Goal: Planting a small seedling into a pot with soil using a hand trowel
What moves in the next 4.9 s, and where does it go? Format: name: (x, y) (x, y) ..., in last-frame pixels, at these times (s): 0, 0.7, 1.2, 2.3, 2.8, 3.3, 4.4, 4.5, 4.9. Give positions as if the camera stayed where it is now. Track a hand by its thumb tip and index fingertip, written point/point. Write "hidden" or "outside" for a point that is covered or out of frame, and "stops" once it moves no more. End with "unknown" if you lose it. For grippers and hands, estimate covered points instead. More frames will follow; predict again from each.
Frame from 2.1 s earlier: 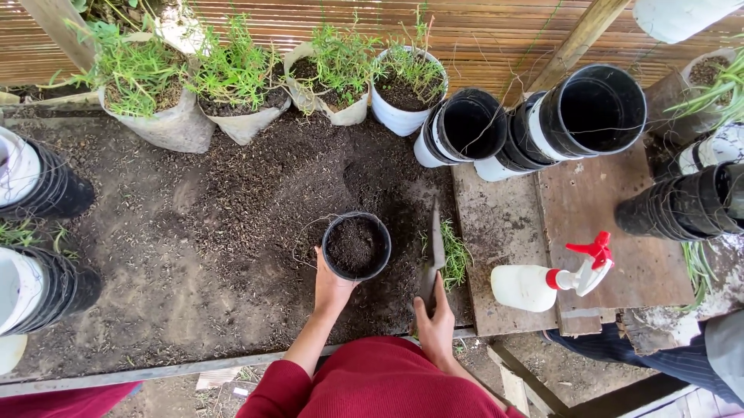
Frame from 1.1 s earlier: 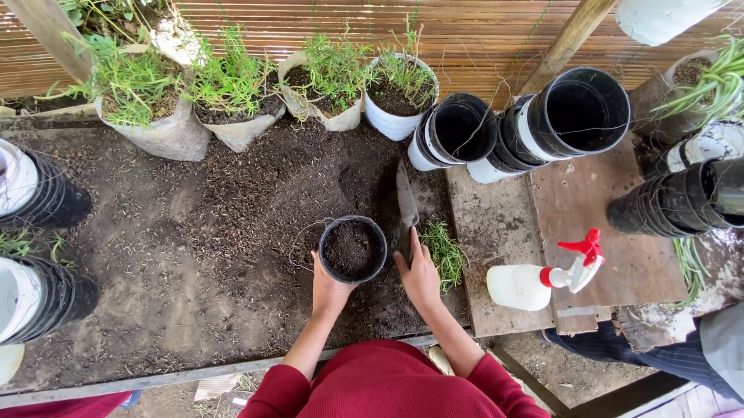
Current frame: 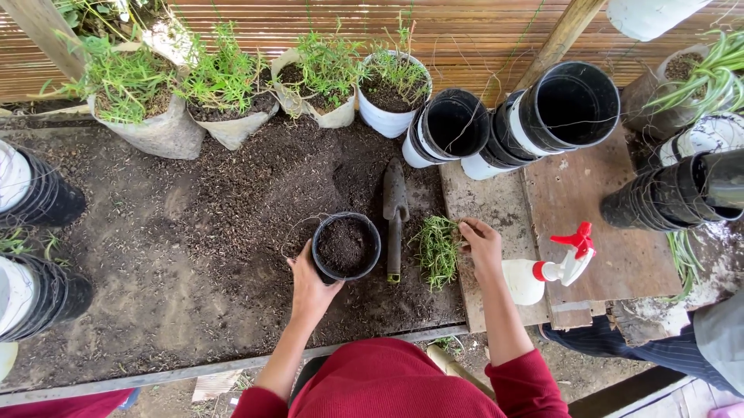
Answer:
small green seedling: hidden hidden hidden (381, 252) (343, 253) (334, 247) (425, 262) (407, 271) (357, 261)
left hand: (344, 280)/(309, 241) (437, 265)/(437, 264) (421, 271)/(418, 272) (397, 269)/(394, 262) (365, 263)/(366, 258) (347, 259)/(349, 255) (438, 285)/(442, 269) (420, 280)/(420, 272) (364, 264)/(364, 263)
right hand: (462, 226)/(462, 223) (451, 237)/(450, 232) (463, 246)/(467, 235) (443, 271)/(438, 255) (444, 272)/(439, 265) (428, 251)/(431, 250) (448, 272)/(447, 267) (435, 274)/(436, 268) (387, 270)/(397, 256)

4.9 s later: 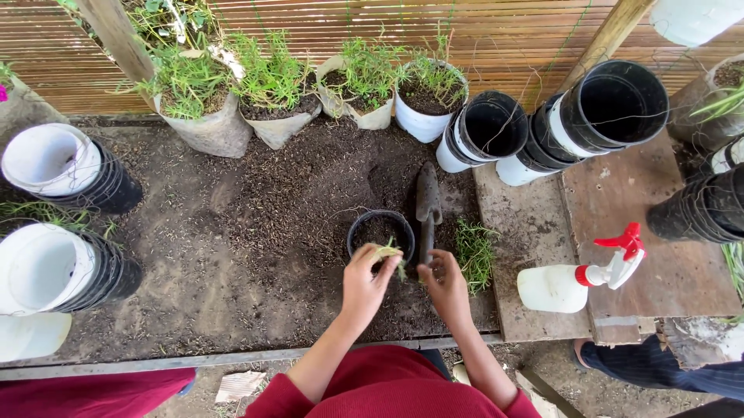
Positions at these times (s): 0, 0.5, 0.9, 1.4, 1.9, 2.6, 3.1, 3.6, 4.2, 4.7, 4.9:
hand trowel with green-tipped handle: (428, 217) (452, 227) (456, 244) (437, 271) (441, 270) (429, 267) (429, 283) (435, 267) (463, 266) (438, 212) (452, 222)
small green seedling: (389, 254) (350, 215) (345, 232) (356, 232) (376, 229) (384, 232) (391, 242) (391, 225) stops
left hand: (397, 257)/(397, 257) (360, 219)/(360, 221) (355, 234)/(355, 233) (360, 231)/(355, 228) (375, 225)/(373, 223) (375, 233)/(375, 230) (372, 240)/(381, 239) (368, 255)/(371, 214) (378, 240)/(379, 235) (377, 242)/(375, 241) (375, 239)/(374, 239)
right hand: (418, 268)/(428, 256) (462, 258)/(468, 244) (465, 272)/(481, 266) (466, 307)/(478, 290) (473, 316)/(485, 300) (439, 305)/(452, 298) (460, 330)/(461, 318) (456, 302)/(470, 294) (524, 309)/(535, 308) (481, 228)/(490, 235) (505, 242)/(508, 249)

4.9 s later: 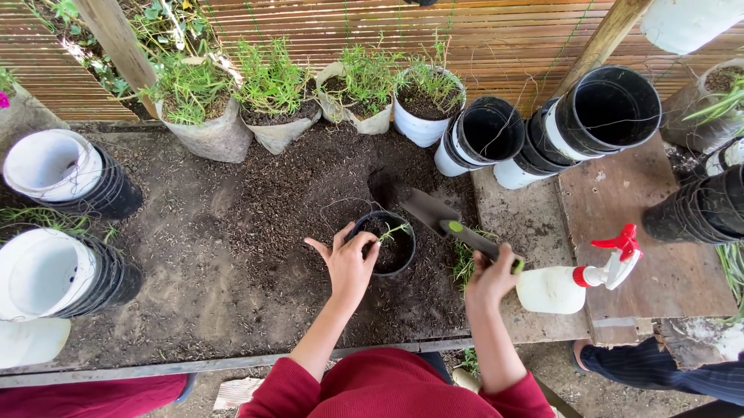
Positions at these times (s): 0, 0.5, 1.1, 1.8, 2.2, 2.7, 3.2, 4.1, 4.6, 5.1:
hand trowel with green-tipped handle: (452, 226) (449, 273) (438, 271) (463, 249) (443, 230) (462, 267) (448, 276) (445, 275) (441, 263) (473, 242)
small green seedling: (392, 232) (403, 235) (398, 256) (394, 239) (391, 223) (389, 226) (378, 233) (392, 239) stops
left hand: (376, 243)/(375, 243) (380, 244)/(378, 243) (390, 258)/(377, 232) (383, 246)/(377, 243) (379, 242)/(376, 239) (380, 243)/(378, 239) (372, 252)/(371, 234) (402, 282)/(374, 242) (403, 272)/(372, 228) (374, 262)/(369, 245)
right hand: (505, 245)/(508, 252) (498, 302)/(501, 304) (483, 304)/(488, 303) (510, 273)/(512, 279) (491, 249)/(491, 257) (519, 297)/(522, 306) (501, 313)/(512, 311) (498, 302)/(498, 306) (491, 292)/(495, 293) (526, 266)/(528, 272)

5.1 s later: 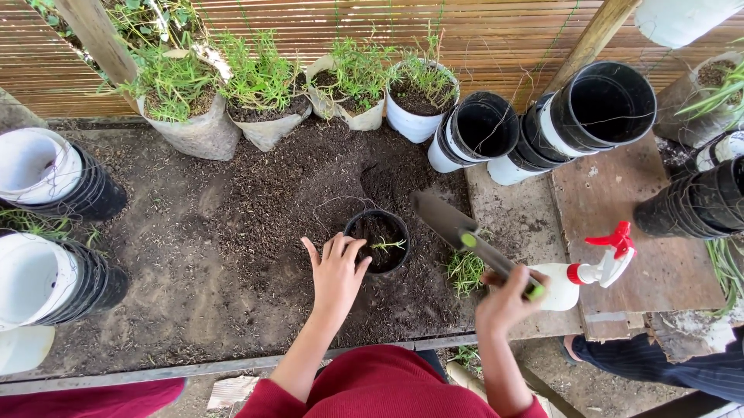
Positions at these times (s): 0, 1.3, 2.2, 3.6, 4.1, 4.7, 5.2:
hand trowel with green-tipped handle: (468, 239) (448, 270) (452, 277) (451, 222) (462, 260) (455, 266) (461, 270)
left hand: (369, 260)/(363, 243) (366, 256)/(365, 233) (377, 270)/(369, 250) (392, 306)/(361, 256) (363, 255)/(373, 225) (399, 262)/(380, 227) (402, 263)/(379, 228)
right hand: (521, 263)/(524, 270) (503, 294)/(505, 301) (513, 304)/(516, 312) (497, 238)/(500, 244) (520, 284)/(524, 288) (515, 288)/(518, 295) (526, 291)/(528, 301)

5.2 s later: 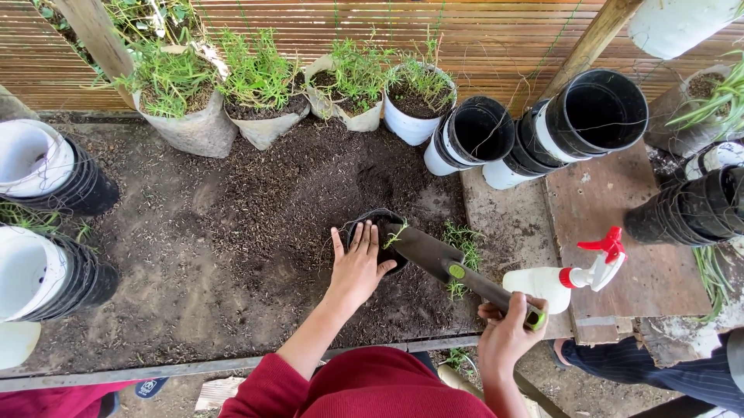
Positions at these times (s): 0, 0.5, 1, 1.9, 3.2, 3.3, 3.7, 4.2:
hand trowel with green-tipped handle: (456, 271) (460, 286) (453, 278) (447, 263) (466, 276) (457, 276) (443, 276) (455, 279)
left hand: (397, 263)/(375, 228) (398, 275)/(376, 241) (399, 275)/(378, 242) (393, 265)/(374, 235) (381, 247)/(377, 242) (380, 247)/(377, 239) (381, 256)/(369, 224) (387, 263)/(381, 233)
right hand: (520, 292)/(522, 302) (526, 306)/(528, 313) (519, 293)/(523, 301) (508, 281)/(510, 282) (529, 297)/(537, 302) (516, 300)/(524, 305) (496, 307)/(498, 314) (516, 303)/(520, 309)

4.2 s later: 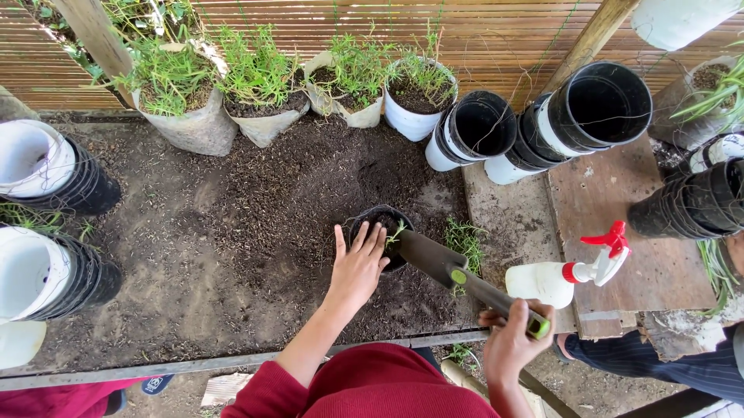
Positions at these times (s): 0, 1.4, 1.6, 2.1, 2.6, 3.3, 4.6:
hand trowel with green-tipped handle: (458, 276) (460, 283) (454, 282) (478, 269) (463, 251) (483, 252) (427, 253)
left hand: (390, 261)/(383, 231) (382, 270)/(373, 251) (382, 272)/(373, 257) (388, 280)/(380, 265) (391, 270)/(373, 240) (346, 269)/(339, 249) (322, 289)/(301, 271)
right hand: (520, 300)/(524, 306) (530, 304)/(529, 316) (521, 293)/(523, 305) (549, 284)/(554, 284) (508, 260)/(517, 265) (544, 282)/(546, 278) (565, 261)/(604, 240)

